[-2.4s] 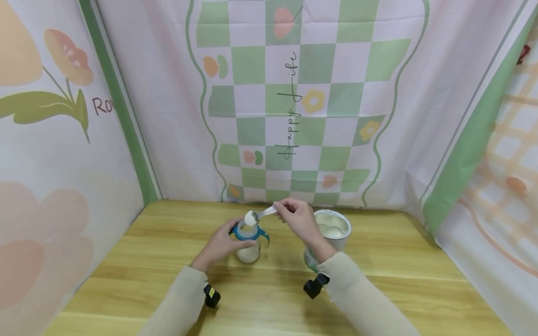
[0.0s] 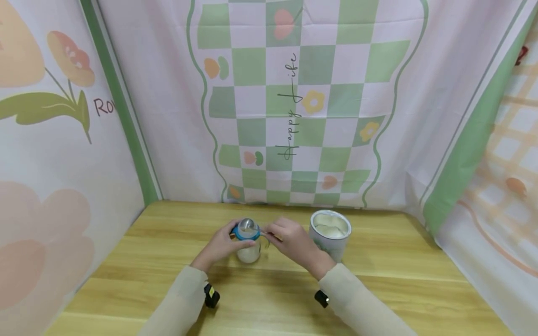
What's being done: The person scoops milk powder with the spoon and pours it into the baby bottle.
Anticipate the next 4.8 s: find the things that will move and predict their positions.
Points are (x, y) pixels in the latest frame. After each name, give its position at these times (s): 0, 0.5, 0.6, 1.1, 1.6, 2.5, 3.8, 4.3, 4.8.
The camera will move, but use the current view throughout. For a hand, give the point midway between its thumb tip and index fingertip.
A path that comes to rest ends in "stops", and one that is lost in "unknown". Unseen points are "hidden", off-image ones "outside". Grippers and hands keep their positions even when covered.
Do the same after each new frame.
metal measuring spoon: (255, 228) (255, 227) (256, 227) (257, 225) (260, 220) (262, 218) (300, 211) (319, 209) (334, 213)
left hand: (262, 229) (261, 229) (262, 229) (261, 228) (261, 229) (261, 230) (271, 224) (280, 220) (295, 218)
right hand: (273, 235) (274, 234) (274, 234) (276, 228) (280, 220) (288, 211) (327, 204) (347, 201) (360, 205)

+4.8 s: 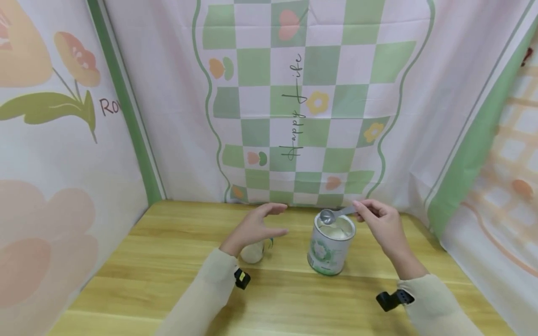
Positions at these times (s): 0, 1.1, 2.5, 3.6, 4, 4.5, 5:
metal measuring spoon: (338, 214) (342, 224) (342, 228) (341, 231) (342, 229) (341, 225) (343, 222)
left hand: (299, 219) (331, 226) (341, 225) stops
right hand: (365, 206) (364, 215) (357, 222) (355, 229) (358, 221) (364, 214) (369, 214)

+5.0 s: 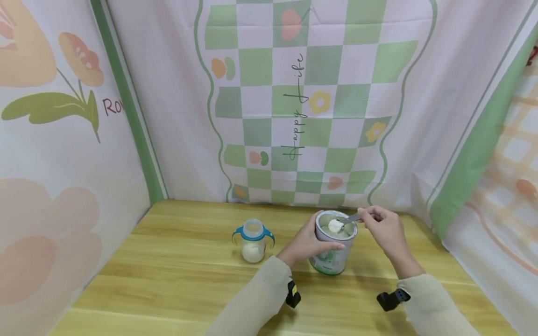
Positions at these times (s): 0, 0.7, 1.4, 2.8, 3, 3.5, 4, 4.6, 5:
metal measuring spoon: (345, 222) (344, 221) (343, 221) (335, 214) (330, 213) (314, 211) (296, 210) (278, 211) (271, 213)
left hand: (346, 226) (345, 226) (343, 224) (330, 217) (325, 214) (311, 209) (292, 207) (272, 212) (270, 224)
right hand: (370, 214) (371, 213) (370, 211) (362, 204) (357, 202) (340, 201) (322, 200) (302, 201) (296, 202)

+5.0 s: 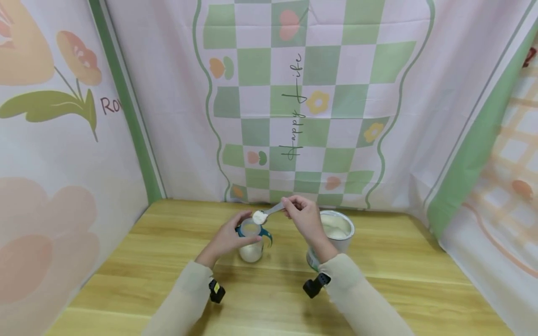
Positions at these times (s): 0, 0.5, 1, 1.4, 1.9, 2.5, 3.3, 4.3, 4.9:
metal measuring spoon: (269, 213) (264, 213) (261, 216) (257, 221) (258, 225) (258, 228) (259, 228) (261, 223) (266, 217)
right hand: (294, 202) (288, 203) (282, 207) (276, 212) (273, 224) (277, 234) (278, 235) (281, 227) (290, 213)

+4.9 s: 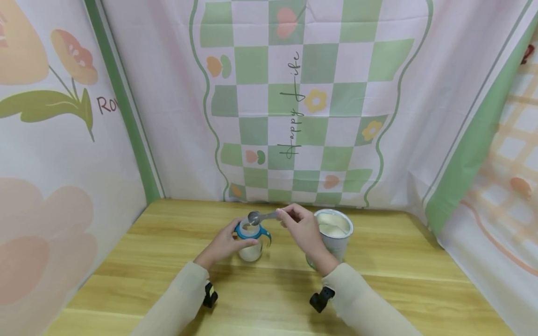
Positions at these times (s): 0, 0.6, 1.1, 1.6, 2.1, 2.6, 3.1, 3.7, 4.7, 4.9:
metal measuring spoon: (264, 217) (272, 215) (287, 212) (304, 211) (328, 208) (336, 211) (340, 218) (340, 223) (337, 227) (336, 227)
left hand: (264, 228) (265, 229) (264, 230) (265, 229) (271, 221) (283, 216) (301, 216) (327, 225) (342, 226) (342, 226)
right hand: (288, 213) (298, 207) (313, 203) (332, 202) (355, 199) (363, 201) (362, 210) (358, 216) (351, 220) (349, 221)

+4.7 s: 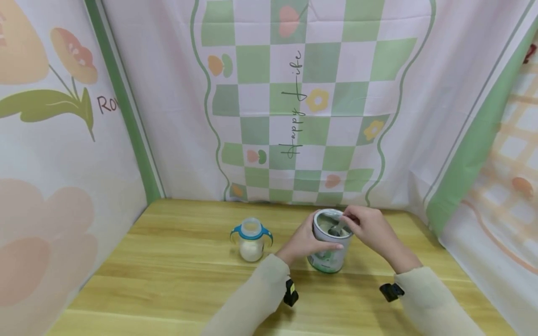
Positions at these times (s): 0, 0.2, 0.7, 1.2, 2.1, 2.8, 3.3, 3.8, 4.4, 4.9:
metal measuring spoon: (339, 227) (338, 227) (336, 227) (333, 229) (336, 225) (339, 221) (339, 220) (340, 217) stops
right hand: (353, 220) (351, 221) (347, 227) (345, 230) (355, 217) (362, 213) (364, 212) (367, 210) stops

